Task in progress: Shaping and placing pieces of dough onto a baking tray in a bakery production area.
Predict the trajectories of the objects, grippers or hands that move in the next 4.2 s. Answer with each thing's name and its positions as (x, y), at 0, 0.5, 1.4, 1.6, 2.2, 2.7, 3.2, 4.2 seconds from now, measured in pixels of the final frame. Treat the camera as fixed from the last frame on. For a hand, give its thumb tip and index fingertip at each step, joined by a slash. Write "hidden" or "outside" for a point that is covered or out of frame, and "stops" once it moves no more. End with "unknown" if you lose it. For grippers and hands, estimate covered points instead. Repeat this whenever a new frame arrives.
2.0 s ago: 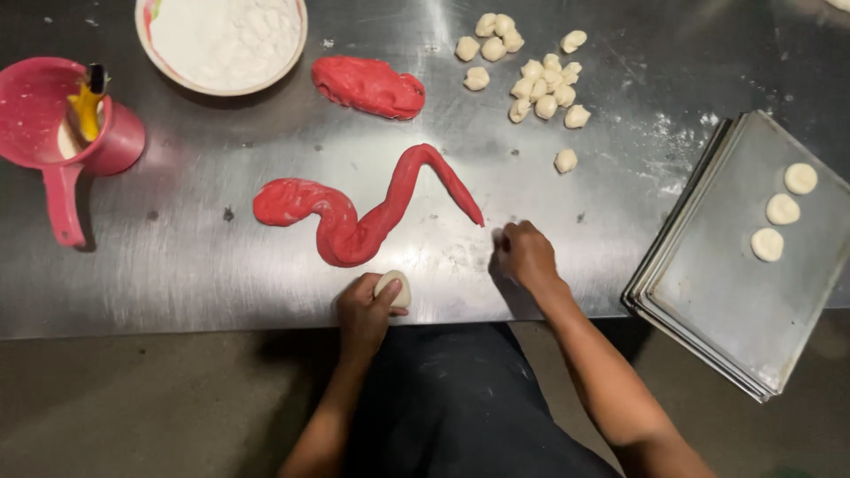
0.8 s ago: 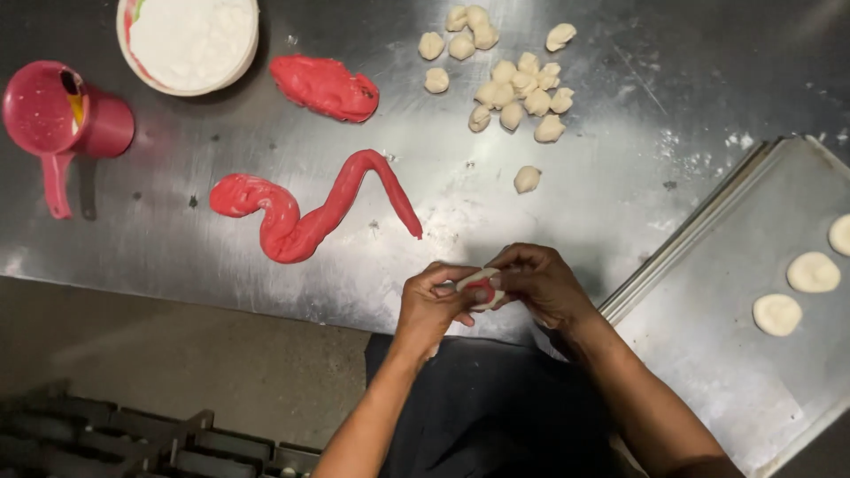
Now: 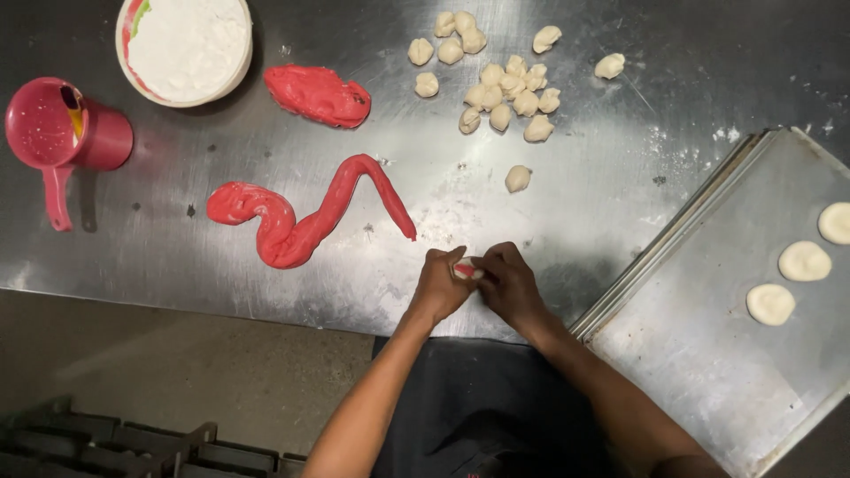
white dough piece: (466, 268) (467, 266) (480, 283) (483, 286) (497, 304) (733, 327) (728, 331) (734, 341)
white dough piece: (518, 178) (518, 178) (518, 178) (518, 178) (518, 178) (479, 201) (434, 227) (296, 334)
left hand: (467, 278)/(462, 249) (468, 276)/(465, 254) (328, 294)/(333, 279) (326, 290)/(332, 277) (362, 272)/(369, 258) (539, 196)/(534, 163) (427, 233)/(438, 215) (288, 334)/(292, 330)
right hand: (480, 281)/(476, 260) (473, 275)/(469, 265) (480, 242)/(519, 225) (476, 235)/(523, 217) (499, 308)/(508, 296) (741, 348)/(759, 335) (703, 341)/(730, 323) (395, 230)/(396, 227)

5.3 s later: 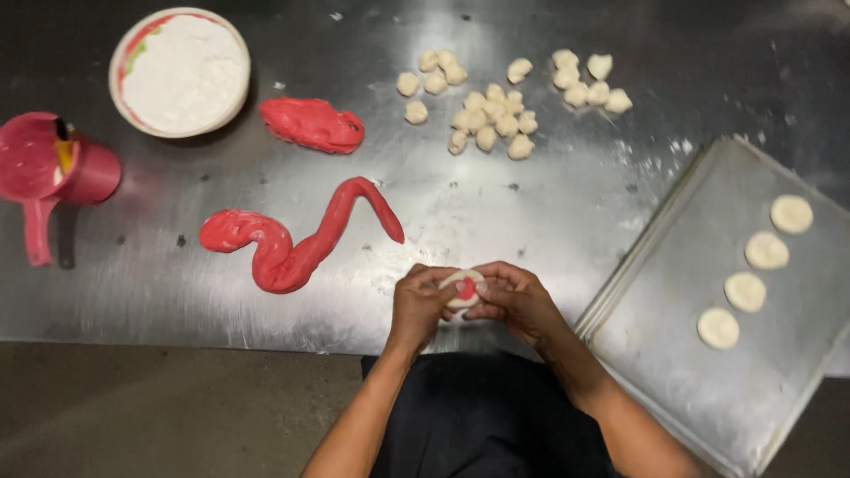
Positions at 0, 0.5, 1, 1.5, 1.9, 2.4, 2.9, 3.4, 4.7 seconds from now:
white dough piece: (462, 288) (458, 281) (468, 287) (470, 296) (468, 284) (488, 291) (477, 295) (567, 328) (686, 353)
left hand: (462, 282)/(459, 276) (457, 276)/(458, 266) (466, 277)/(461, 276) (465, 303)/(463, 296) (449, 318)/(457, 271) (315, 313)/(322, 295) (314, 306)/(320, 293) (324, 314)/(329, 297) (525, 164)/(525, 147)
right hand: (481, 284)/(470, 275) (471, 288)/(464, 267) (477, 308)/(470, 273) (470, 297)/(466, 288) (475, 296)/(470, 281) (487, 278)/(503, 259) (468, 246)/(505, 216) (569, 335)/(578, 315) (695, 351)/(706, 334)

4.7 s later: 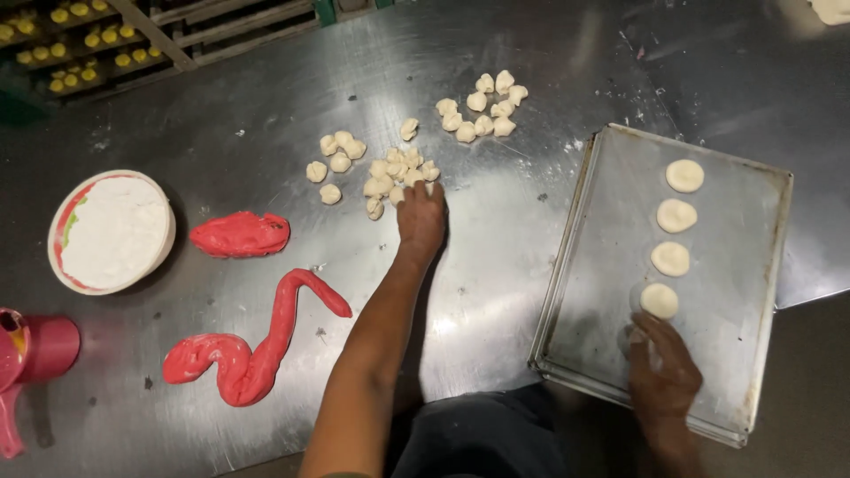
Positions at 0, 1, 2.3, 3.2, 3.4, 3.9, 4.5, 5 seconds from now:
white dough piece: (428, 189) outside (404, 359) (410, 341) (417, 341) (387, 363) (417, 336) (419, 353)
left hand: (438, 206)/(432, 191) outside (400, 365)/(403, 350) (425, 358)/(406, 329) (418, 352)/(412, 333) (399, 368)/(395, 324) (291, 444)/(289, 417) (272, 451)/(269, 430)
right hand: (633, 335)/(636, 316) (312, 324)/(318, 304) (421, 353)/(414, 349) (428, 346)/(415, 331) (423, 340)/(414, 327) (407, 345)/(403, 334) (432, 319)/(435, 307) (406, 294)/(432, 258)

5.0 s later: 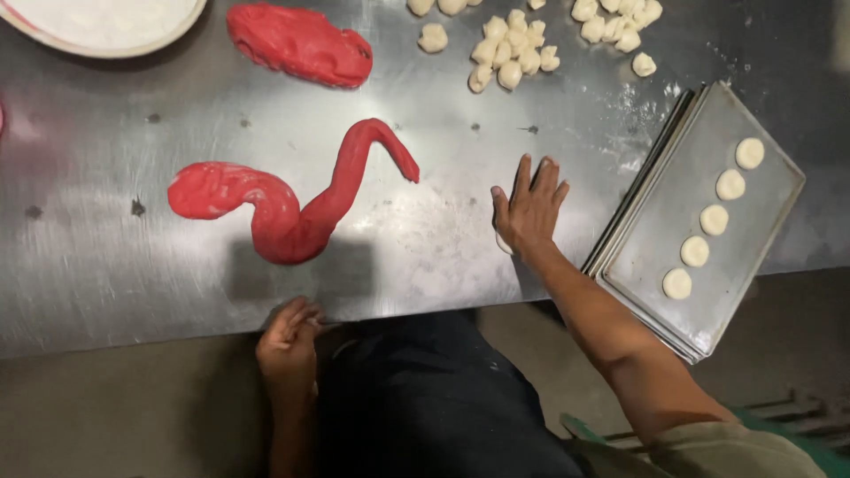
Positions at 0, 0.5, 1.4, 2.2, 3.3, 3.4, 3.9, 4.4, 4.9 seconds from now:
white dough piece: (502, 243) (569, 247) (761, 156) (769, 166) stops
white dough piece: (510, 76) (510, 76) (510, 76) (520, 139) (312, 289) (317, 280) (455, 247) (492, 230) (496, 234)
left hand: (314, 318)/(306, 296) (446, 272)/(443, 256) (523, 180)/(515, 172) (524, 148)/(519, 125) (310, 293)/(308, 281) (315, 283)/(314, 272) (475, 276)/(459, 231) (493, 233)/(488, 225) (498, 238)/(489, 224)
right hand: (494, 181)/(528, 150) (581, 244)/(577, 230) (740, 173)/(772, 156) (618, 236)/(611, 220) (397, 168)/(408, 162) (406, 167)/(412, 163) (485, 252)/(469, 239) (521, 241)/(502, 222) (514, 243)/(504, 219)

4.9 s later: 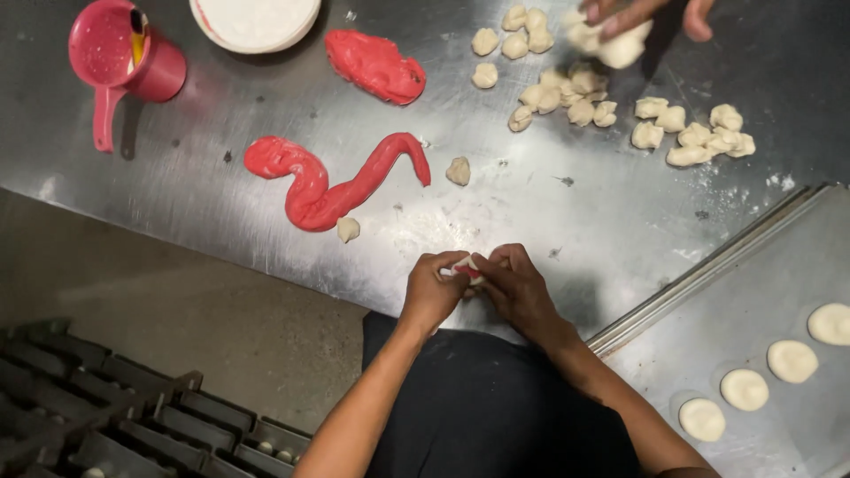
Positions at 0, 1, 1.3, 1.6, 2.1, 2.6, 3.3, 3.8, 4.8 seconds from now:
white dough piece: (467, 271) (482, 279) (496, 285) (482, 285) (522, 314) (846, 247) (844, 244) (842, 248) (839, 255)
white dough piece: (458, 171) (458, 171) (458, 171) (458, 171) (458, 171) (452, 200) (423, 229) (249, 293) (229, 296)
left hand: (468, 275)/(467, 260) (379, 284)/(394, 248) (342, 292)/(356, 269) (337, 290)/(347, 272) (442, 220)/(444, 194) (460, 204)/(451, 189) (415, 235)/(413, 213) (244, 296)/(247, 269) (228, 293)/(238, 287)
right hand: (482, 286)/(472, 257) (484, 292)/(487, 284) (514, 243)/(545, 230) (488, 233)/(537, 217) (541, 317)/(548, 306) (829, 258)/outside (798, 254)/outside (343, 262)/(355, 237) (412, 172)/(417, 169)

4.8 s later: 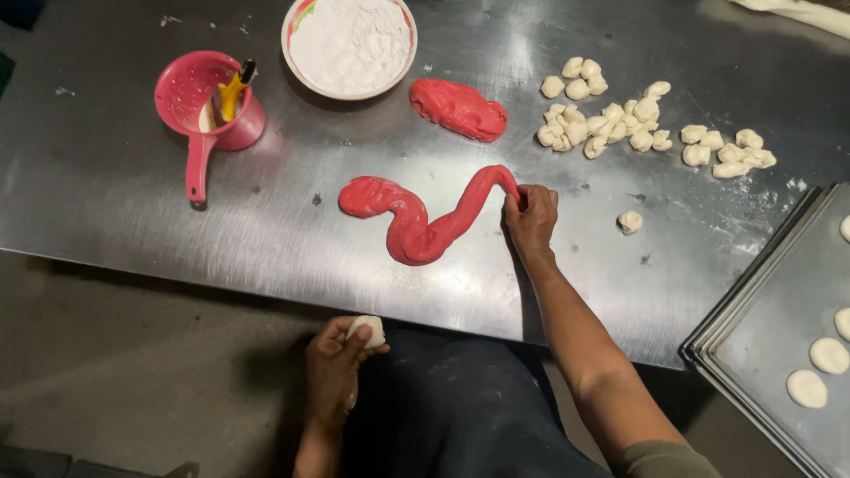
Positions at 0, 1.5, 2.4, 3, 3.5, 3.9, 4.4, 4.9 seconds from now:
white dough piece: (367, 331) (632, 294) (619, 293) (619, 294) (612, 305) (593, 318) (725, 338) outside
left hand: (367, 326)/(370, 320) (630, 294)/(620, 285) (613, 300)/(616, 285) (562, 318)/(573, 274) (483, 312)/(489, 278) (504, 317)/(504, 292) (613, 267)/(608, 252) (647, 227)/(632, 217)
right hand: (511, 195)/(518, 192) (640, 288)/(624, 277) (622, 297)/(627, 279) (620, 302)/(626, 293) (629, 262)/(654, 260) (597, 258)/(646, 246) (754, 346)/(749, 328) outside

